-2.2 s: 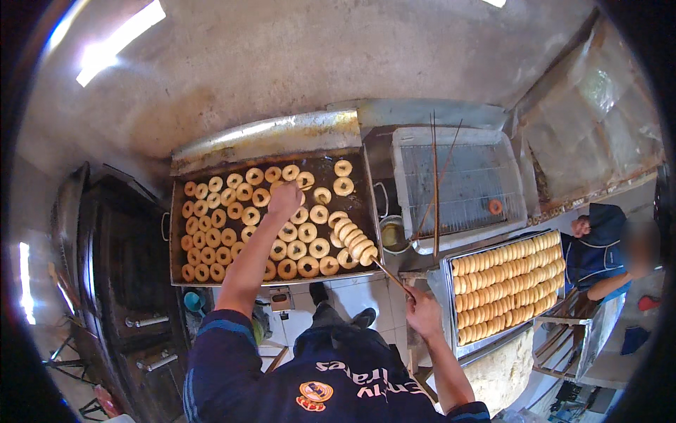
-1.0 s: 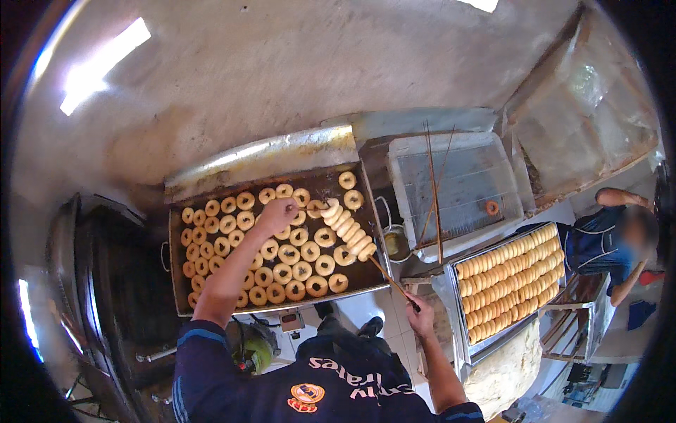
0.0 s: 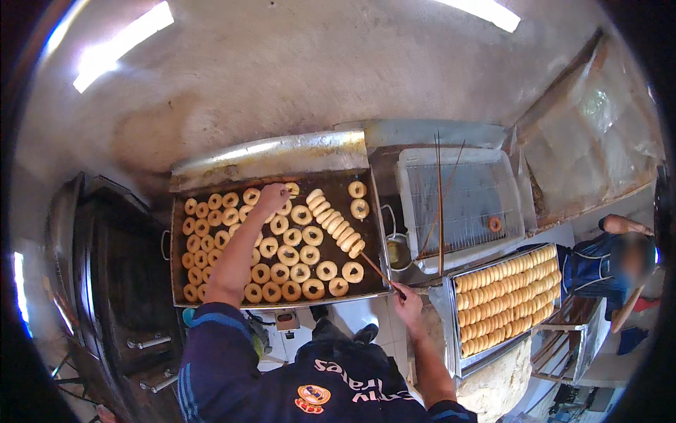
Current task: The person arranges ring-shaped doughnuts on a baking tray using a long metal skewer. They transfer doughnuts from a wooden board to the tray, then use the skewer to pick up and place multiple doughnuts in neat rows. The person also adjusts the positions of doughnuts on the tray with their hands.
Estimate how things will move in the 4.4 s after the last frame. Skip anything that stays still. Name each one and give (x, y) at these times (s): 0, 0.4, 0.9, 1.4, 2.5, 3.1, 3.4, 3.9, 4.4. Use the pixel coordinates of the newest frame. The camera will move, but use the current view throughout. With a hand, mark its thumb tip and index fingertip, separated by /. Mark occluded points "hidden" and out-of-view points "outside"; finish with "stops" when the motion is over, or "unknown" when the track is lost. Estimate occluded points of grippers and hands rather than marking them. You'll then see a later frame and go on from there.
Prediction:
long skewer for ring doughnuts: (353, 244) (362, 270) (356, 266) (348, 256) (359, 271) (348, 265) (333, 256) (334, 257) (322, 256)
short thin wooden stick: (294, 195) (303, 233) (295, 229) (280, 216) (295, 247) (281, 239) (258, 225) (255, 212) (249, 236)
left hand: (284, 193)/(281, 195) (296, 235)/(293, 235) (291, 232)/(289, 232) (274, 219)/(272, 220) (283, 248)/(279, 247) (271, 237)/(268, 237) (257, 229)/(254, 230) (250, 218)/(248, 221) (242, 238)/(240, 236)
right hand: (395, 293)/(393, 282) (414, 313)/(413, 303) (409, 307)/(407, 299) (397, 297)/(396, 288) (415, 298)/(411, 288) (407, 290)/(400, 280) (398, 290)/(395, 281) (387, 284)/(390, 279) (381, 281)/(387, 279)

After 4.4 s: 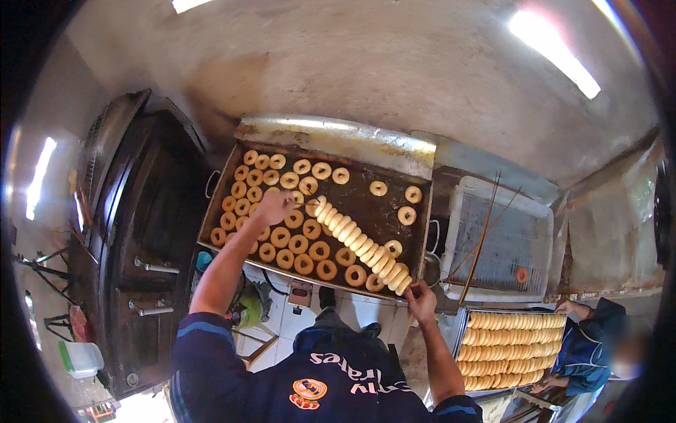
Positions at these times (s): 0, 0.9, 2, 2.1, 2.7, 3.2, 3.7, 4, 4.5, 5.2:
long skewer for ring doughnuts: (363, 247) (329, 190) (360, 219) (398, 221) (528, 256) stops
long skewer for ring doughnuts: (482, 239) (482, 239) (482, 239) (482, 239) (482, 239) (480, 230) (443, 304) (437, 332) (418, 327) (399, 295)
short thin wooden stick: (301, 204) (205, 178) (265, 275) (280, 272) (370, 265) (390, 265) (380, 263) (389, 261) (390, 241) (370, 219)
left hand: (294, 204)/(292, 202) (193, 195)/(194, 192) (245, 294)/(249, 294) (271, 283)/(274, 282) (355, 271)/(352, 272) (371, 274)/(370, 273) (365, 263)/(364, 260) (382, 259)/(380, 258) (379, 241)/(377, 239) (362, 215)/(360, 214)
right hand: (408, 290)/(413, 290) (379, 259)/(383, 260) (366, 277)/(366, 281) (396, 280)/(395, 283) (508, 289)/(509, 292) (462, 280)/(462, 281) (434, 339)/(438, 326) (437, 412)/(443, 392) (420, 387)/(423, 372) (405, 350)/(408, 335)

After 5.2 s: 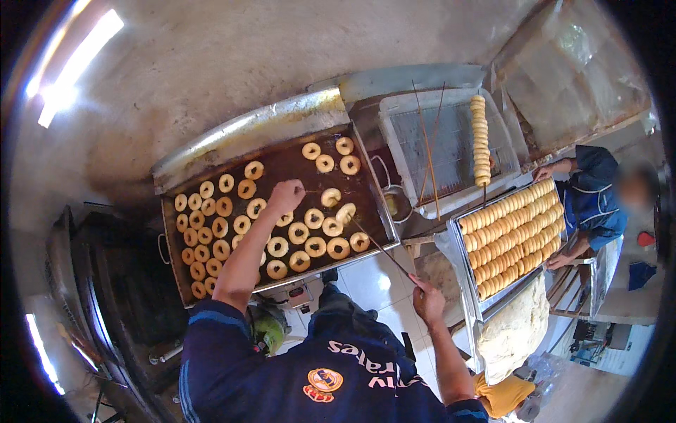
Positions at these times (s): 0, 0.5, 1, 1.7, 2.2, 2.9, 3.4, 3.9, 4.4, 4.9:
long skewer for ring doughnuts: (378, 245) (364, 213) (350, 191) (379, 238) (360, 232) (327, 222) (317, 216) (344, 228) (322, 231) (304, 223)
short thin wooden stick: (312, 190) (307, 165) (287, 156) (283, 228) (268, 215) (261, 219) (234, 218) (251, 235) (233, 241) (218, 221)
left hand: (302, 191)/(299, 191) (300, 167)/(297, 167) (277, 155)/(276, 155) (279, 229)/(275, 229) (267, 216)/(263, 217) (254, 224)/(250, 225) (230, 226)/(228, 226) (249, 238)/(245, 240) (228, 243)/(223, 243) (215, 225)/(213, 229)
right hand: (416, 288)/(411, 274) (411, 266)/(405, 251) (403, 236)/(397, 223) (445, 255)/(434, 245) (425, 248)/(414, 240) (393, 236)/(384, 230) (391, 231)/(383, 223) (409, 229)/(397, 223) (385, 223)/(373, 218) (364, 222)/(353, 217)

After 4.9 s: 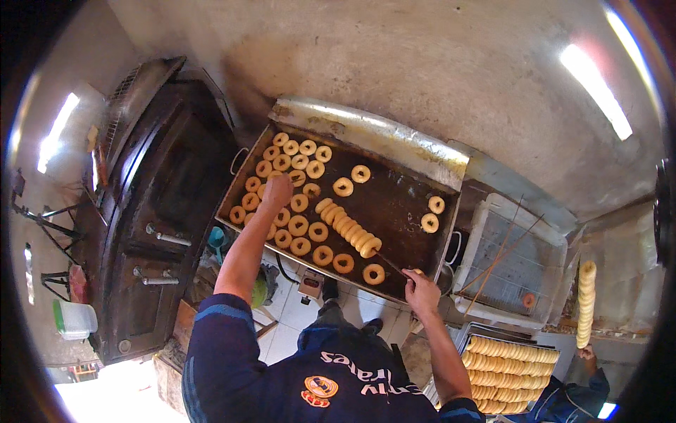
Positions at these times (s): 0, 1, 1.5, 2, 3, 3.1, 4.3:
long skewer for ring doughnuts: (365, 244) (383, 274) (364, 253) (350, 230) (376, 270) (375, 270) (335, 223)
short thin wooden stick: (297, 183) (301, 225) (289, 202) (295, 194) (294, 222) (289, 220) (257, 194)
left hand: (292, 183)/(288, 185) (296, 222)/(291, 222) (286, 202)/(280, 200) (286, 191)/(283, 188) (286, 223)/(282, 226) (283, 219)/(278, 223) (245, 197)/(244, 196)
right hand: (409, 282)/(405, 271) (433, 306)/(433, 299) (413, 285)/(414, 278) (395, 267)/(396, 260) (427, 295)/(430, 291) (427, 297)/(429, 292) (390, 265)/(396, 263)

